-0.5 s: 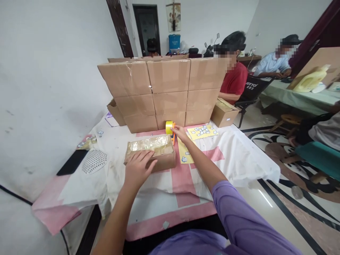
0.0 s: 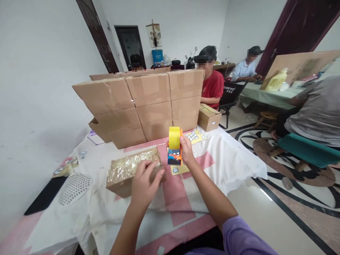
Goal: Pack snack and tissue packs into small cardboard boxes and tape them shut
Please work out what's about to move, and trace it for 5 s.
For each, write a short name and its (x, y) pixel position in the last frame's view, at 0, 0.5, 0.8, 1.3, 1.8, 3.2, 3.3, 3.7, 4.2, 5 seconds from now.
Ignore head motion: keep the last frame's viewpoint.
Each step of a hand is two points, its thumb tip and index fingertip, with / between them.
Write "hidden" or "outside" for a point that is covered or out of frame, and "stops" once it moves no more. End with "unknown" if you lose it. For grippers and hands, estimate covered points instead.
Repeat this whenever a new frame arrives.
small taped cardboard box: (133, 172) (135, 179) (135, 179) (135, 179) (135, 179) (135, 179) (136, 179) (138, 169) stops
tape dispenser with yellow tape roll: (175, 145) (178, 150) (178, 156) (178, 166) (224, 169) hidden hidden (162, 148) stops
left hand: (159, 170)/(160, 163) (173, 176)/(173, 185) (174, 181)/(174, 190) (177, 195)/(180, 197) (119, 231)/(117, 227) (117, 194)/(113, 185) (122, 189)/(118, 176) (140, 174)/(140, 166) (140, 177)/(140, 167) (141, 177)/(140, 168)
right hand: (179, 137)/(173, 140) (186, 140)/(185, 151) (190, 138)/(186, 150) (183, 148)/(184, 155) (242, 151)/(228, 155) (133, 168)/(139, 171) (132, 162)/(138, 165) (150, 141)/(150, 139) (180, 158)/(178, 155) (169, 156)/(170, 154)

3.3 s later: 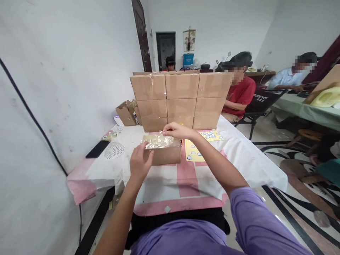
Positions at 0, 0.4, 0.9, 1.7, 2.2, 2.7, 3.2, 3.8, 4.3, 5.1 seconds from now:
small taped cardboard box: (161, 149) (162, 146) (161, 147) (161, 146) (158, 151) (158, 152) (157, 150) (156, 151) (156, 150) (148, 151)
small blue-edged white label: (194, 145) (194, 145) (194, 145) (190, 143) (190, 145) (184, 152) (184, 153) (181, 159) (179, 153) hidden
left hand: (153, 152)/(150, 144) (163, 149)/(164, 144) (163, 151)/(164, 144) (163, 151)/(164, 145) (157, 155)/(160, 149) (157, 156)/(160, 150) (157, 155)/(159, 149) (157, 156)/(159, 149) (157, 156)/(159, 150) (150, 158)/(154, 152)
right hand: (163, 135)/(165, 139) (173, 128)/(173, 127) (195, 149)/(193, 147) (186, 147)/(186, 145) (186, 147)/(188, 147) (179, 157)/(179, 150) (181, 154)/(182, 151) (179, 161)/(180, 162) (177, 152)/(179, 152) (160, 167)/(174, 140)

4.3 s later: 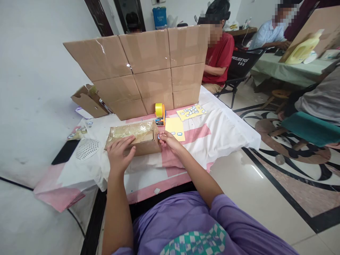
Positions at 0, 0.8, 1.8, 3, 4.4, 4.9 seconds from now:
small taped cardboard box: (134, 139) (126, 141) (208, 89) stops
small taped cardboard box: (90, 102) (90, 102) (90, 102) (71, 113) hidden (129, 127)
purple tissue pack: (83, 113) (83, 113) (83, 113) hidden hidden (128, 119)
small blue-edged white label: (159, 137) hidden (207, 93) stops
left hand: (134, 145)/(135, 138) (125, 149)/(129, 141) (92, 105)/(81, 97) (47, 120)/(57, 119) unknown
right hand: (157, 136)/(160, 136) (140, 156)/(152, 124) (202, 94)/(219, 90) (174, 120)/(173, 117) unknown

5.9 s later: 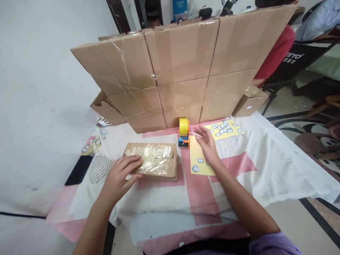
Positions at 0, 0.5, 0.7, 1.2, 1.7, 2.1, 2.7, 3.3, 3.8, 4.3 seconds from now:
small taped cardboard box: (151, 161) (151, 159) (151, 159) (151, 159) (151, 159) (151, 159) (151, 159) (150, 160) (152, 157) (157, 156)
tape dispenser with yellow tape roll: (184, 132) (195, 132) (206, 155) (212, 149) (213, 145) (214, 164) (181, 133) (168, 140) stops
left hand: (140, 170)/(142, 162) (155, 169)/(155, 161) (195, 178)/(195, 170) (201, 181)/(197, 168) (202, 176)/(201, 185) (187, 191)/(185, 199) (146, 188)/(143, 172) (145, 173)/(128, 151) (152, 170)/(151, 160) (152, 152)/(144, 139)
right hand: (192, 136)/(192, 127) (196, 124)/(192, 127) (224, 144)/(206, 156) (238, 138)/(216, 148) (230, 143)/(221, 157) (234, 144)/(224, 151) (176, 119)/(180, 125) (159, 147)/(165, 153) (162, 138)/(166, 126) (208, 152)/(207, 153)

